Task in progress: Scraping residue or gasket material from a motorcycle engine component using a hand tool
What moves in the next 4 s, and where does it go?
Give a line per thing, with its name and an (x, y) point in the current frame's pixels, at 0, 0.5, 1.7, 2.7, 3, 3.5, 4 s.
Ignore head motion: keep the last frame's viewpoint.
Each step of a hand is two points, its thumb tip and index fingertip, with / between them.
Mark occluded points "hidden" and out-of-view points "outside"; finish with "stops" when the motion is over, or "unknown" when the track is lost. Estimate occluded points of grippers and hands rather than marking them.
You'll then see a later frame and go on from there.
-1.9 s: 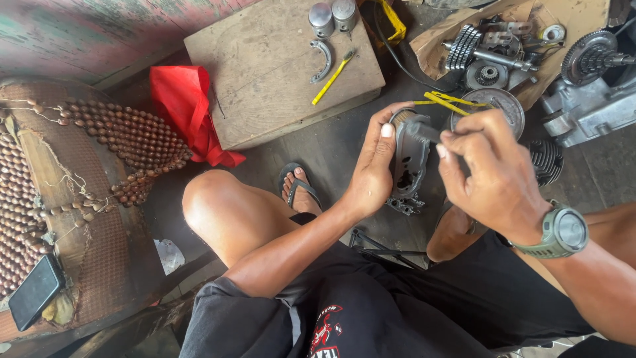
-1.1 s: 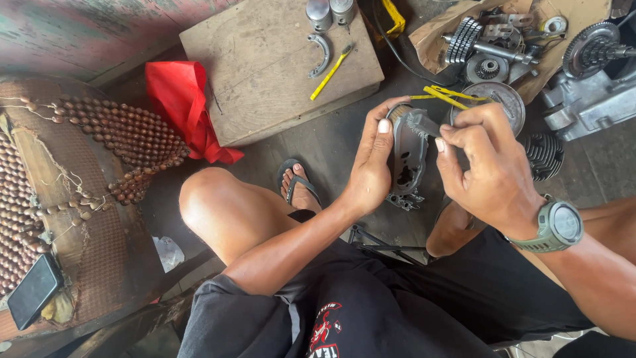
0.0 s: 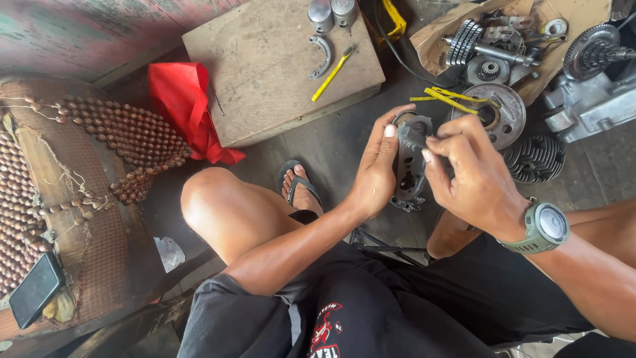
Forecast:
oval metal-framed air filter: (410, 157) (408, 152) (401, 152) (395, 139) (404, 142) (411, 148) (397, 147)
grey hand brush: (425, 143) (431, 136) (423, 156) (525, 115) (555, 116) (432, 167) (416, 166)
left hand: (391, 127)/(412, 110) (387, 121)/(409, 101) (379, 119)/(397, 106) (368, 113)/(386, 100) (381, 122)/(396, 105) (393, 123)/(402, 112) (379, 121)/(391, 104)
right hand: (428, 153)/(438, 147) (436, 147)/(448, 142) (428, 163)/(434, 155) (525, 119)/(540, 115) (554, 122)/(572, 121) (434, 174)/(439, 166) (419, 170)/(424, 168)

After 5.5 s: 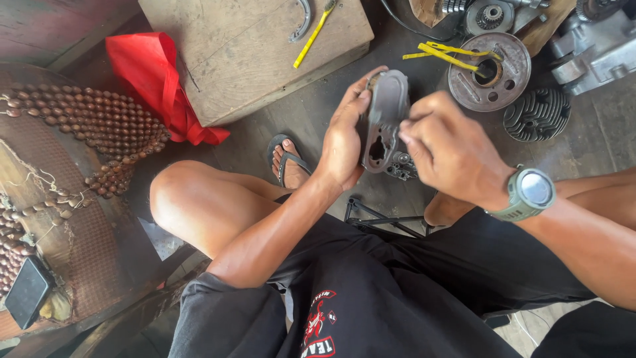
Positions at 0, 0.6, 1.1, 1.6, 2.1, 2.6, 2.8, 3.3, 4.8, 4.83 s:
oval metal-framed air filter: (385, 121) (389, 128) (390, 128) (380, 122) (370, 132) (369, 129) (371, 130) (374, 127) (372, 119) (373, 120)
grey hand brush: (399, 129) (414, 113) (406, 130) (385, 147) (382, 129) (375, 149) (381, 142) (379, 152) (416, 130) (406, 126)
left hand: (365, 92)/(383, 72) (375, 98)/(395, 76) (373, 99)/(393, 77) (361, 95)/(381, 70) (349, 109)/(370, 85) (347, 105)/(365, 78) (351, 106)/(367, 81) (357, 101)/(374, 75) (358, 101)/(365, 65) (358, 101)/(367, 66)
right hand: (405, 135)/(419, 136) (415, 119)/(433, 118) (411, 136)/(423, 134) (392, 153)/(396, 158) (389, 135)/(398, 142) (381, 157)/(391, 160) (387, 148)/(397, 154) (388, 158)/(397, 163) (401, 138)/(415, 140) (407, 131)/(420, 134)

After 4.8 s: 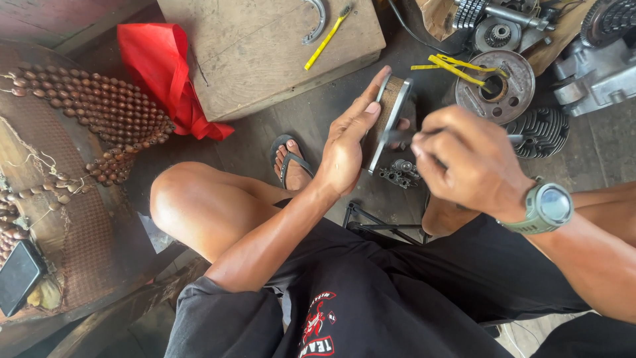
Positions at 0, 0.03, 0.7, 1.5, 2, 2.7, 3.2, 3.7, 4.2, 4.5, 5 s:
oval metal-framed air filter: (388, 123) (389, 125) (386, 120) (388, 135) (390, 138) (389, 140) (390, 140) (388, 139) (389, 136) stops
grey hand brush: (432, 136) (422, 132) (433, 140) (459, 109) (482, 89) (478, 84) (483, 79) (475, 81) (471, 85) (472, 85) (460, 96)
left hand: (377, 104)/(385, 70) (376, 105)/(386, 71) (375, 100)/(381, 67) (383, 109)/(403, 86) (387, 110)/(405, 92) (390, 113)/(408, 98) (391, 111)/(406, 96) (391, 112)/(405, 95) (394, 112)/(401, 91) stops
right hand: (417, 143)/(430, 147) (423, 137)/(435, 140) (418, 143)/(421, 138) (443, 110)/(428, 117) (434, 124)/(413, 138) (439, 126)/(412, 136) (439, 120)/(414, 128) (436, 119)/(412, 127) (433, 124)/(411, 131) (433, 122)/(412, 130) (414, 137)/(402, 146)

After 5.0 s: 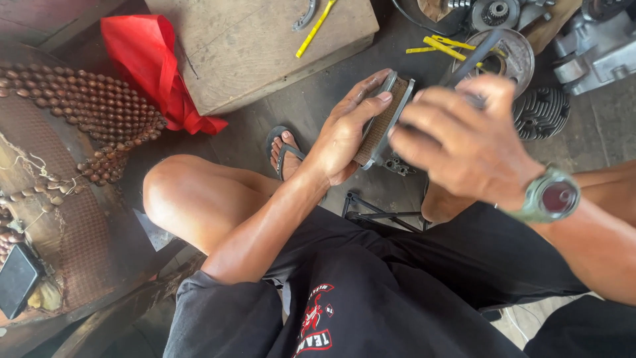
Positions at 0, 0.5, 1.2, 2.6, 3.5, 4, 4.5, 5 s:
oval metal-framed air filter: (384, 120) (385, 120) (388, 120) (388, 122) (389, 124) (378, 103) (380, 109) (348, 97)
grey hand brush: (456, 78) (471, 65) (471, 67) (478, 67) (466, 73) (434, 131) (402, 150) (413, 128)
small metal carburetor: (397, 165) (397, 165) (397, 165) (397, 165) (397, 165) (397, 165) (394, 165) (390, 138)
left hand: (385, 94)/(393, 73) (386, 95)/(397, 69) (388, 97)/(398, 67) (390, 99)/(399, 71) (391, 99)/(402, 74) (376, 81)/(383, 65) (379, 83)/(392, 73) (347, 69)/(364, 72)
right hand: (409, 123)/(397, 133) (436, 107)/(408, 117) (419, 113)/(406, 122) (445, 112)/(408, 120) (436, 125)/(401, 132) (431, 151)/(443, 131) (407, 163)/(406, 145) (405, 133)/(414, 124)

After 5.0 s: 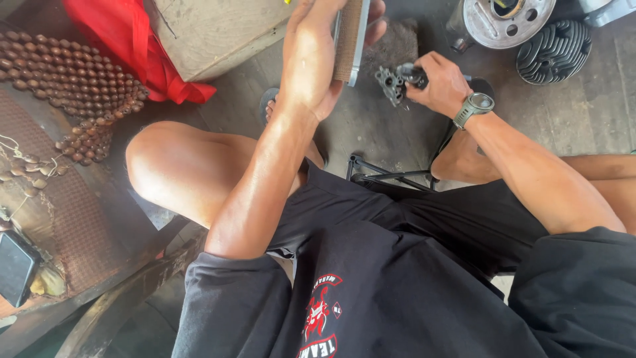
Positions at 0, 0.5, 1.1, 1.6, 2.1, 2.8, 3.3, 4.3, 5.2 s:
oval metal-framed air filter: (351, 28) (342, 13) (350, 9) (347, 5) outside outside outside outside outside
grey hand brush: (417, 77) (419, 41) (427, 32) (441, 24) outside outside outside outside outside
small metal carburetor: (399, 82) (396, 47) (406, 41) (410, 27) (409, 11) outside outside outside outside
right hand: (409, 84)/(418, 72) (408, 50)/(422, 32) (412, 41)/(429, 25) (422, 27)/(441, 12) (432, 8)/(457, 19) outside/(474, 16) outside/(465, 17) (426, 1)/outside (426, 2)/outside

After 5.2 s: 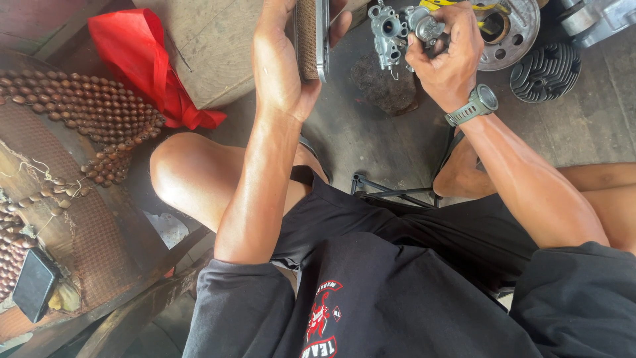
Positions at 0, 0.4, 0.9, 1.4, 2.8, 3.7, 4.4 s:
oval metal-framed air filter: (312, 25) (313, 25) (313, 24) (312, 23) (290, 14) (345, 52) (377, 60)
grey hand brush: (432, 30) (435, 26) (437, 22) (442, 17) outside outside (411, 58)
small metal carburetor: (399, 33) (400, 31) (402, 29) (405, 26) (354, 0) outside outside
left hand: outside outside outside outside outside (325, 29)/(352, 20) (355, 33)/(375, 27)
right hand: (413, 34)/(433, 23) (415, 31)/(436, 21) (415, 29)/(439, 14) (422, 24)/(441, 8) outside outside (394, 60)/(400, 51)

